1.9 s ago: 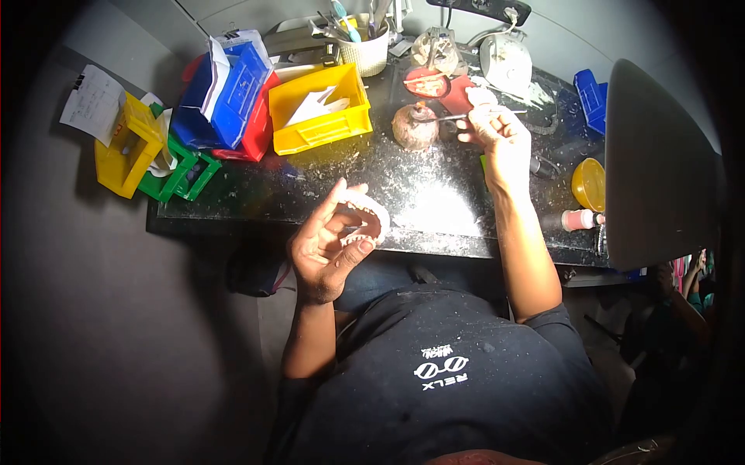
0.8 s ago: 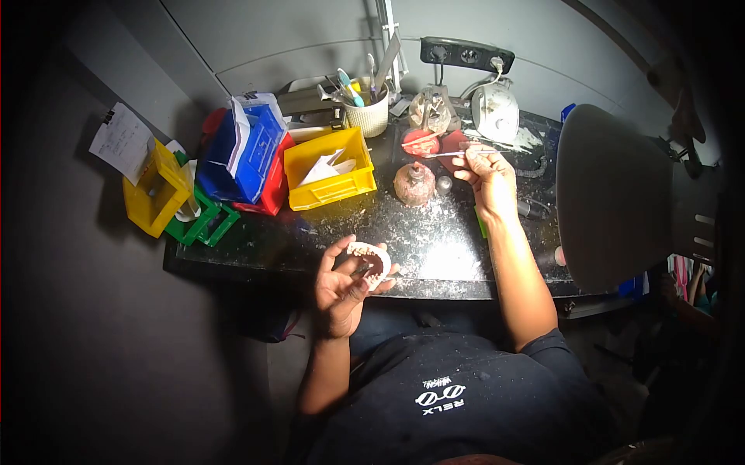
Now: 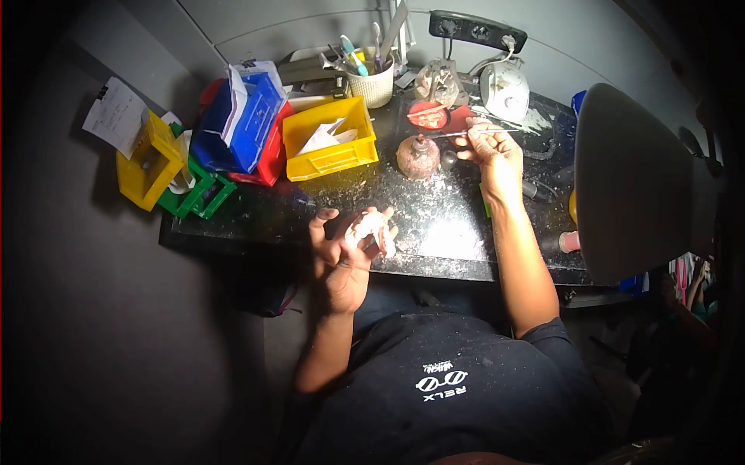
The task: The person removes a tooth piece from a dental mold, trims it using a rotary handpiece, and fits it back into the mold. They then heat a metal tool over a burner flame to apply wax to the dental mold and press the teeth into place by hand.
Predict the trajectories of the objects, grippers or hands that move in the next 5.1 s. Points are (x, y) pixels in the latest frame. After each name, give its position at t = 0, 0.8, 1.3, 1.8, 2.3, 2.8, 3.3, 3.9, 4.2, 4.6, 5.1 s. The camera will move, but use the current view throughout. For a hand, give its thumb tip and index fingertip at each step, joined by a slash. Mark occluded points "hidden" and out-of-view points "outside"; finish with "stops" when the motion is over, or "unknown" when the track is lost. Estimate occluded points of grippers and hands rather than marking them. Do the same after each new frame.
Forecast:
dental mold with wax and teeth: (372, 231) (367, 221) (369, 222) (370, 222) (375, 227) (422, 252) (445, 270) (440, 267) (440, 267) (438, 268) (434, 269)
thin metal wax tool: (468, 133) (440, 196) (440, 198) (446, 199) (469, 202) (463, 217) stops
left hand: (346, 247)/(335, 206) (395, 237)/(345, 213) (396, 237)/(347, 214) (395, 236)/(350, 212) (398, 238)/(355, 219) (386, 239)/(410, 216) (417, 242)/(442, 230) (418, 242)/(441, 232) (420, 241)/(440, 234) (421, 242)/(441, 236) (414, 240)/(436, 235)
right hand: (474, 128)/(471, 121) (433, 198)/(436, 188) (429, 204)/(431, 191) (440, 200)/(444, 188) (476, 207)/(479, 203) (487, 230)/(489, 218) (456, 267)/(462, 249) (445, 259)/(452, 247) (445, 258)/(452, 249) (442, 258)/(448, 248) (438, 263)/(443, 248)

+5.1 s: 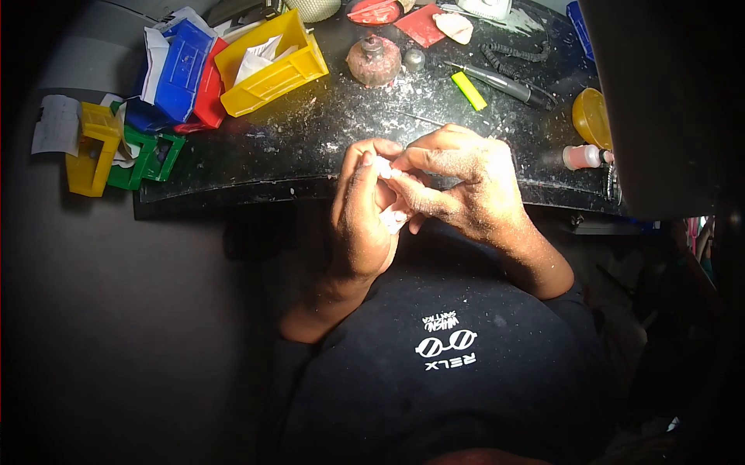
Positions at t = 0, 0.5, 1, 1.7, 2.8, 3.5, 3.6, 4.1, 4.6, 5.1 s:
dental mold with wax and teeth: (392, 191) (391, 193) (399, 198) (409, 193) (409, 191) (409, 168) (409, 168) (404, 169) stops
left hand: (361, 155)/(394, 146) (359, 157)/(391, 146) (373, 183)/(407, 145) (401, 181)/(389, 126) (400, 181)/(394, 129) (425, 202)/(403, 125) (423, 202)/(404, 124) (419, 208)/(402, 127) stops
right hand: (396, 182)/(402, 161) (396, 184)/(400, 164) (414, 213)/(418, 171) (426, 217)/(424, 168) (426, 211)/(421, 166) (424, 172)/(430, 153) (423, 176)/(429, 156) (426, 184)/(432, 167) (425, 186)/(430, 168) (425, 193)/(429, 171)

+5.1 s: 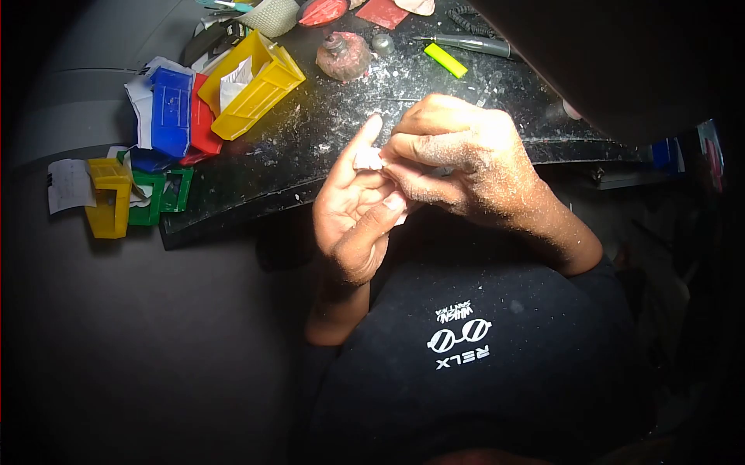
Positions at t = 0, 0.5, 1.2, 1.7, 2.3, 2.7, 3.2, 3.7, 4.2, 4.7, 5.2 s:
dental mold with wax and teeth: (371, 160) (373, 160) (386, 166) (397, 159) (414, 165) (389, 183) (386, 182) (389, 181) (358, 172) (322, 172) (283, 156)
left hand: (393, 194)/(368, 119) (393, 193)/(369, 120) (391, 177)/(368, 115) (403, 164)/(378, 117) (399, 170)/(397, 122) (392, 169)/(382, 151) (415, 183)/(378, 148) (415, 170)/(382, 150) (391, 158)/(341, 150) (349, 149)/(304, 159) (260, 164)/(273, 131)
right hand: (398, 174)/(398, 152) (398, 172)/(400, 152) (405, 160)/(403, 126) (412, 146)/(413, 131) (425, 148)/(409, 133) (424, 161)/(413, 148) (410, 185)/(403, 172) (408, 181)/(405, 167) (419, 153)/(423, 140) (408, 147)/(422, 145) (419, 81)/(418, 63)

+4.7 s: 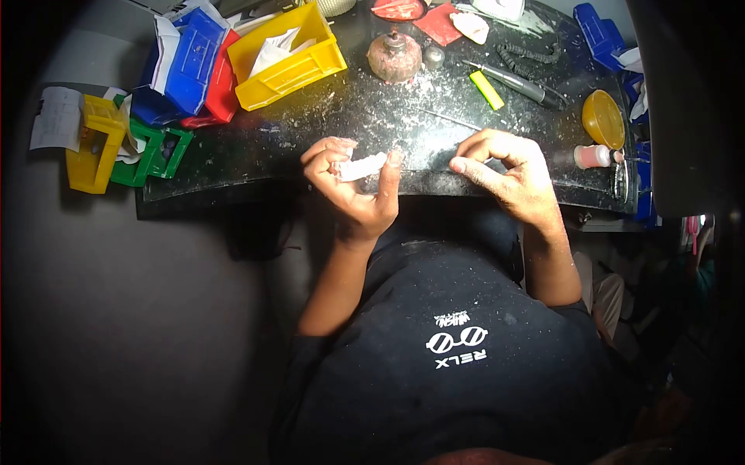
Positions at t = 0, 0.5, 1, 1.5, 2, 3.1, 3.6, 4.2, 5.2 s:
dental mold with wax and teeth: (362, 167) (318, 141) (309, 142) (327, 141) (442, 206) (481, 200) (395, 176) (304, 147) (537, 322)
pale plaster dental cast: (470, 26) (470, 26) (475, 24) (543, 110) (478, 205) (487, 194) (417, 168) (301, 138) (553, 314)
left hand: (392, 152)/(350, 150) (290, 143)/(314, 111) (287, 129)/(317, 112) (296, 128)/(331, 110) (401, 187)/(455, 147) (455, 201)/(484, 131) (309, 166)/(388, 96) (233, 147)/(292, 94) (501, 257)/(569, 258)
right hand: (457, 165)/(468, 166) (474, 106)/(478, 89) (473, 34)/(492, 17) (567, 124)/(528, 83) (480, 224)/(495, 168) (484, 227)/(494, 165) (422, 208)/(426, 142) (317, 172)/(307, 111) (539, 331)/(573, 303)

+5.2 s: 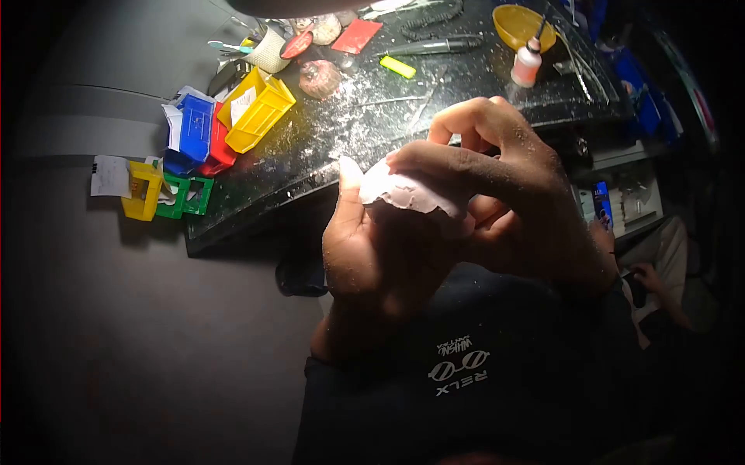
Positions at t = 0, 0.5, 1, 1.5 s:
dental mold with wax and teeth: (417, 217) (458, 236) (412, 192) hidden
pale plaster dental cast: (407, 191) (462, 209) (403, 167) (414, 74)
left hand: (347, 164)/(426, 135) (378, 172)/(470, 155) (349, 137)/(426, 125) (272, 148)/(258, 140)
right hand: (420, 225)/(400, 158) (462, 255)/(458, 175) (432, 186)/(402, 140) (419, 100)/(411, 63)

